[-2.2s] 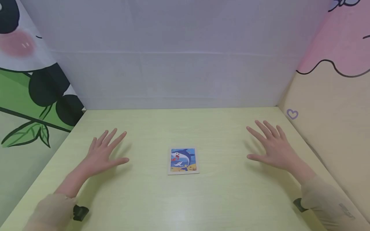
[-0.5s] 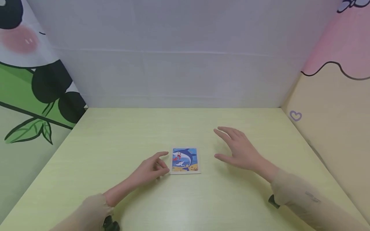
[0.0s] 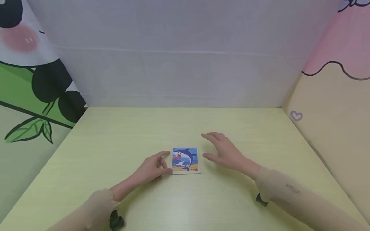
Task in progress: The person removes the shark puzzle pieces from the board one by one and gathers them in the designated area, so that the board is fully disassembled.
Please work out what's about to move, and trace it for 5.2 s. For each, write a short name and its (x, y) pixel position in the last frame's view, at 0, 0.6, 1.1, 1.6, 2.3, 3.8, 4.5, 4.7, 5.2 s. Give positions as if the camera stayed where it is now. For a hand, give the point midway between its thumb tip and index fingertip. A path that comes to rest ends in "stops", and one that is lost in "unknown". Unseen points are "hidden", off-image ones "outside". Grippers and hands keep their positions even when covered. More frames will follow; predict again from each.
right hand: (198, 144) (186, 151) stops

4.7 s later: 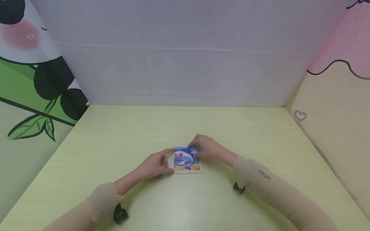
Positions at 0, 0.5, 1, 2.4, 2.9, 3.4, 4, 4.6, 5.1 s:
light blue corner puzzle piece: (195, 150) (195, 150) (195, 150) (238, 140) (247, 139) stops
right hand: (186, 152) (188, 150) (190, 150) (232, 140) (241, 138) (241, 138) (240, 137) (217, 136) (201, 139)

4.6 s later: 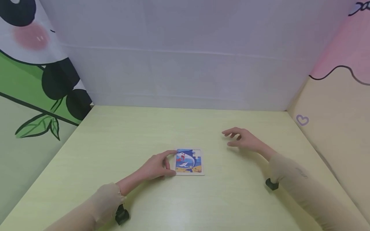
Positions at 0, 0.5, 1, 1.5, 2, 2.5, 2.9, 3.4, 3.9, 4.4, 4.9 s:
dark blue edge puzzle piece: (188, 152) (188, 152) (188, 152) (188, 152) (188, 152) (189, 151) (189, 152) (190, 152) (189, 152) (194, 148) (207, 141)
right hand: (220, 138) (203, 141) (191, 148) (189, 152) (189, 153) (188, 153) (187, 152) (186, 151) (187, 151) (192, 147) (204, 140)

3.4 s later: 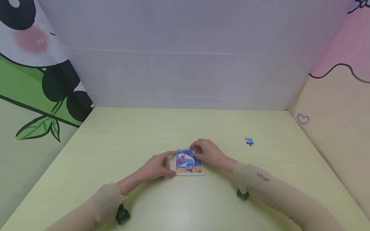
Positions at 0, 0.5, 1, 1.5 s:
dark blue edge puzzle piece: (190, 152) (189, 152) (194, 149) (207, 141)
right hand: (186, 151) (187, 151) (192, 147) (204, 141)

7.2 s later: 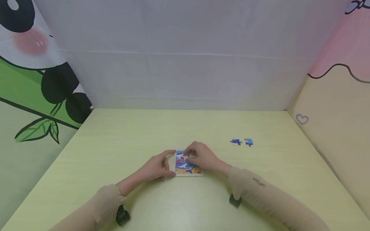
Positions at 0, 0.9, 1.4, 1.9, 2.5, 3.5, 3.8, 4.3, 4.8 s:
blue and white corner puzzle piece: (180, 154) (180, 154) (180, 154) (181, 154) (181, 153) (191, 145) (202, 140) (218, 139) (222, 142)
right hand: (180, 156) (179, 158) (178, 155) (177, 155) (177, 154) (186, 144) (197, 139) (212, 138) (217, 142)

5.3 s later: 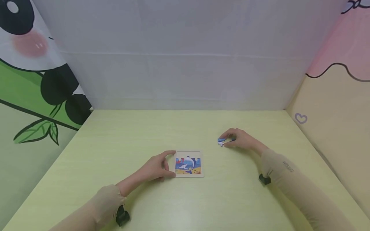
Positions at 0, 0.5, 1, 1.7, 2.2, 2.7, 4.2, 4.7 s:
right hand: (217, 141) (217, 141) (218, 141) (218, 141) (208, 140) (193, 154) (188, 161) (191, 161)

